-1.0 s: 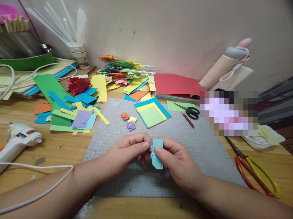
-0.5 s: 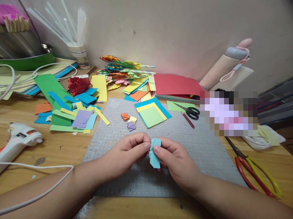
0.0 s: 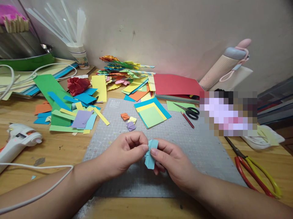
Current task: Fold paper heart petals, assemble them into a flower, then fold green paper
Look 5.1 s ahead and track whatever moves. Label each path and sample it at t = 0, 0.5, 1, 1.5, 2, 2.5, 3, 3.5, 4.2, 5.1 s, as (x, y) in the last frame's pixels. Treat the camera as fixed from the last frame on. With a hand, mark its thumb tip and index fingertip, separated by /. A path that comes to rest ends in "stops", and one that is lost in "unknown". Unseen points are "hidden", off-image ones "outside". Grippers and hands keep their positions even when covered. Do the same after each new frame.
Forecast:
light blue folded paper: (151, 154) (154, 147) (151, 144) (150, 149) (147, 148) (151, 144) (151, 144) (150, 143) (153, 147) (156, 141)
left hand: (152, 146)/(144, 152) (151, 145)/(148, 148) (150, 142)/(147, 142) (150, 146)/(147, 149) (147, 146)/(145, 148) (150, 144)/(148, 144) (152, 140)/(148, 143) (148, 139)/(145, 136) (147, 148)/(148, 150) (154, 148)/(147, 149)
right hand: (150, 149)/(152, 161) (154, 140)/(155, 156) (155, 142)/(155, 148) (152, 149)/(154, 155) (151, 148)/(153, 151) (154, 144)/(156, 147) (153, 144)/(153, 145) (155, 143)/(156, 145) (155, 149)/(156, 152) (158, 138)/(155, 150)

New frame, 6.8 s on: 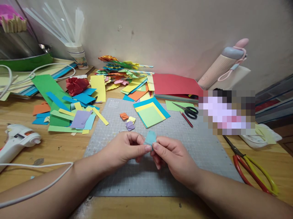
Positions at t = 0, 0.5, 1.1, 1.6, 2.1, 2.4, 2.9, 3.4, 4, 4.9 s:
light blue folded paper: (150, 139) (149, 137) (143, 138) (144, 139) (147, 137) (146, 140) (154, 137) (154, 137) (151, 137) (152, 135)
left hand: (153, 148)/(145, 154) (149, 144)/(142, 149) (149, 144)/(144, 149) (151, 145)/(145, 149) (152, 143)/(148, 147) (150, 146)/(146, 149) (150, 141)/(144, 140) (150, 144)/(145, 143) (152, 144)/(147, 146) (151, 142)/(147, 143)
right hand: (152, 143)/(155, 159) (150, 148)/(152, 159) (150, 146)/(149, 153) (151, 146)/(152, 156) (152, 140)/(156, 150) (151, 144)/(152, 155) (152, 143)/(149, 150) (155, 139)/(154, 152) (151, 141)/(154, 156) (151, 140)/(151, 155)

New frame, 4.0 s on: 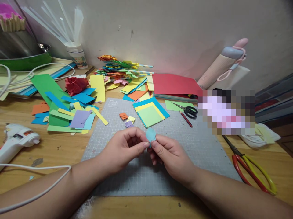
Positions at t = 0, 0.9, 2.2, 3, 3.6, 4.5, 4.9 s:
light blue folded paper: (151, 136) (152, 135) (153, 141) (153, 142) (154, 144) (151, 141) (149, 147)
left hand: (151, 144)/(146, 146) (151, 141)/(146, 143) (148, 141)/(140, 149) (153, 145)/(150, 157) (153, 150)/(146, 160) (152, 149)/(143, 152) (149, 144)/(146, 144)
right hand: (151, 141)/(153, 156) (151, 140)/(150, 155) (149, 145)/(146, 156) (150, 147)/(149, 157) (148, 151)/(153, 163) (149, 149)/(152, 158) (151, 149)/(154, 154)

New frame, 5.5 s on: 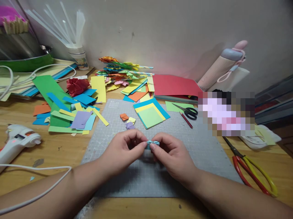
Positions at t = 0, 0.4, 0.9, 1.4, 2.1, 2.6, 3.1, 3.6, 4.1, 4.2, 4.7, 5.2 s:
light blue folded paper: (152, 144) (151, 145) (151, 154) (150, 142) (149, 142) (150, 142) (149, 141) (147, 139) (148, 141) (148, 141) (147, 142) (148, 146)
left hand: (148, 143)/(147, 145) (147, 144)/(145, 146) (147, 153)/(144, 155) (148, 139)/(149, 141) (147, 139)/(141, 144) (149, 140)/(141, 144) (148, 142)/(143, 147) (150, 144)/(144, 147) (151, 143)/(142, 145) (151, 145)/(142, 146) (151, 144)/(143, 146) (152, 148)/(144, 149)
right hand: (150, 145)/(152, 150) (150, 146)/(152, 152) (149, 157)/(150, 165) (152, 138)/(155, 144) (152, 141)/(150, 147) (152, 143)/(155, 152) (149, 146)/(151, 149) (149, 143)/(151, 144) (150, 141)/(154, 147) (150, 140)/(154, 147) (150, 143)/(156, 149) (151, 146)/(157, 154)

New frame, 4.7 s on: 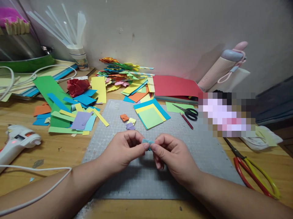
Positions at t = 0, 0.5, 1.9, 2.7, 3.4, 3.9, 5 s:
left hand: (151, 145)/(143, 147) (152, 149)/(144, 150) (150, 150)/(145, 151) (151, 149)/(144, 154) (149, 146)/(141, 153) (150, 146)/(142, 155) (141, 141)/(141, 142)
right hand: (150, 144)/(156, 150) (151, 148)/(157, 155) (149, 152)/(159, 158) (149, 144)/(154, 149) (150, 145)/(152, 156) (148, 147)/(153, 157) (152, 143)/(155, 152)

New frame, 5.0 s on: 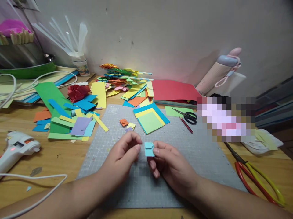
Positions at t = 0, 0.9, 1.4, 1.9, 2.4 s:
left hand: (141, 147)/(141, 148) (150, 150)/(145, 151) (146, 152)/(140, 155) (148, 152)/(142, 155) (145, 152)/(145, 154)
right hand: (151, 148)/(155, 158) (149, 149)/(151, 155) (149, 153)/(152, 159) (148, 154)/(154, 160) (152, 153)/(153, 155)

